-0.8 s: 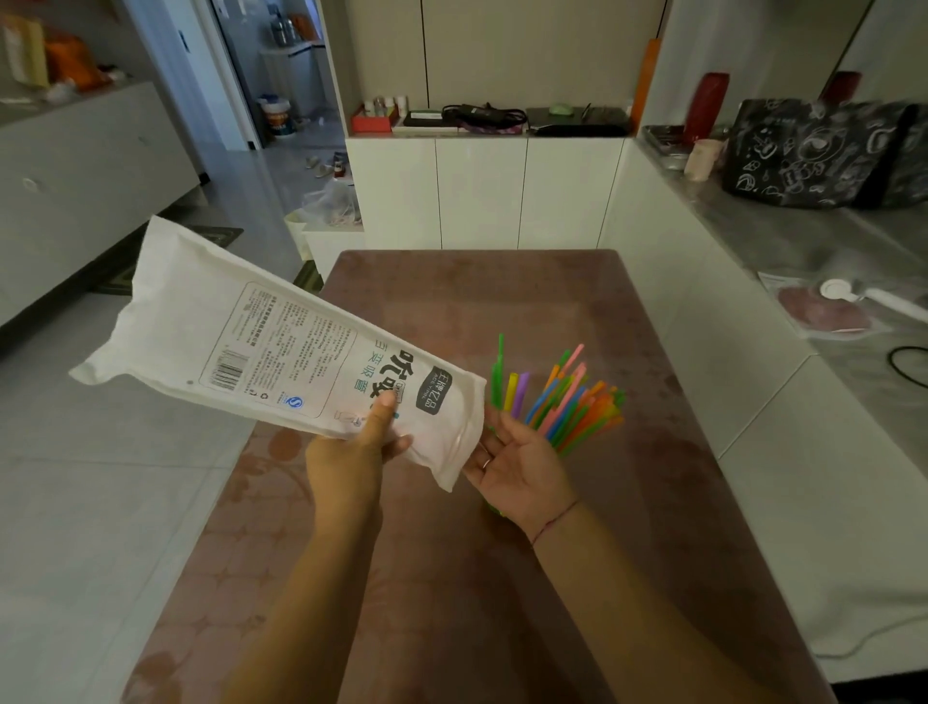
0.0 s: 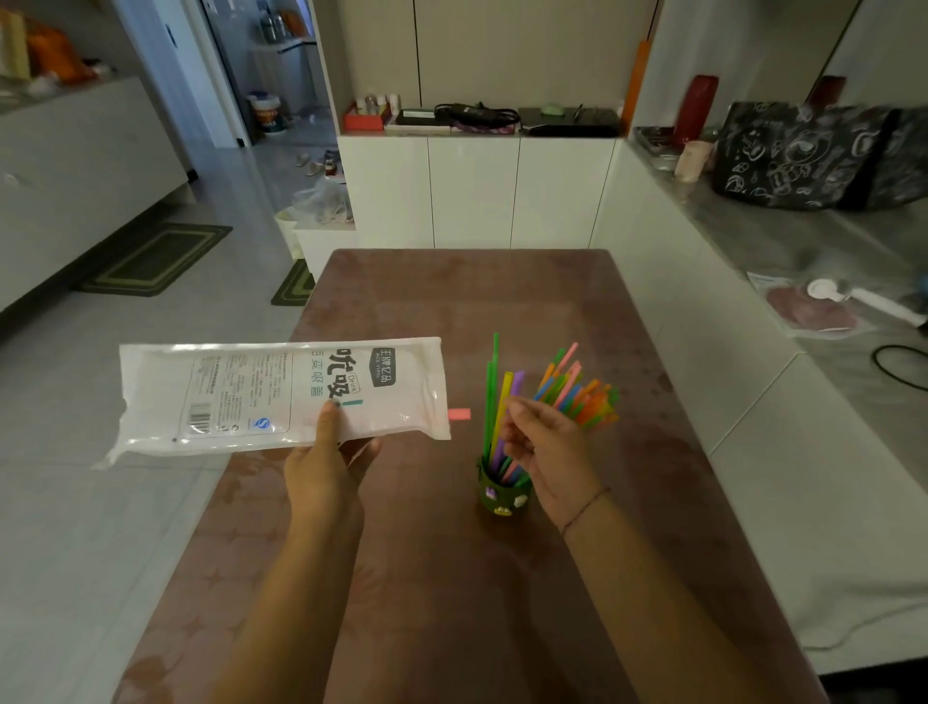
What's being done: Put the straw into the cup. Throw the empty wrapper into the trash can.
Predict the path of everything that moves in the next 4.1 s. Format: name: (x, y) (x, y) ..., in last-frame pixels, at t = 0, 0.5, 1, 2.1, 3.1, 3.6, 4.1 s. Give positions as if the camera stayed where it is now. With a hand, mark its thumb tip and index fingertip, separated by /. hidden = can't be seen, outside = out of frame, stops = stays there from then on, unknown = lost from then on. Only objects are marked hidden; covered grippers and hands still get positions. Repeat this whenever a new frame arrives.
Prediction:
white printed straw wrapper bag: (283, 395) (299, 419) (351, 435) (423, 418) (412, 467) (376, 495) (320, 507)
pink straw: (458, 414) (481, 403) (568, 385) (529, 483) stops
left hand: (333, 402)/(334, 399) (341, 421)/(333, 414) (372, 444)/(366, 438) (420, 445)/(441, 441) (369, 457)/(377, 458) (349, 476)/(371, 476) (286, 523)/(299, 522)
right hand: (509, 403)/(503, 400) (546, 383)/(542, 393) (615, 348)/(605, 361) (456, 413)/(448, 389) (446, 426)/(429, 418) (426, 397)/(407, 384) (346, 485)/(343, 477)

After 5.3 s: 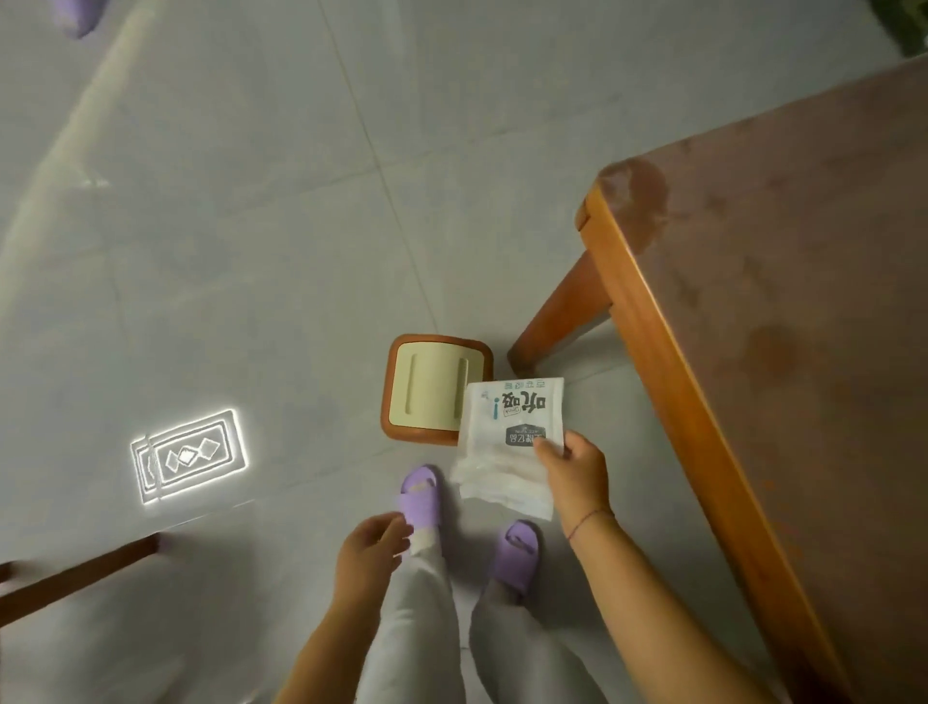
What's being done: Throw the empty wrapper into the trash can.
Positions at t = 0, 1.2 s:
white printed straw wrapper bag: (510, 443) (461, 371)
cream trash can swing lid: (436, 386) (399, 370)
left hand: (403, 523)/(409, 523) (402, 404)/(406, 405)
right hand: (538, 438)/(533, 433) (464, 384)/(465, 387)

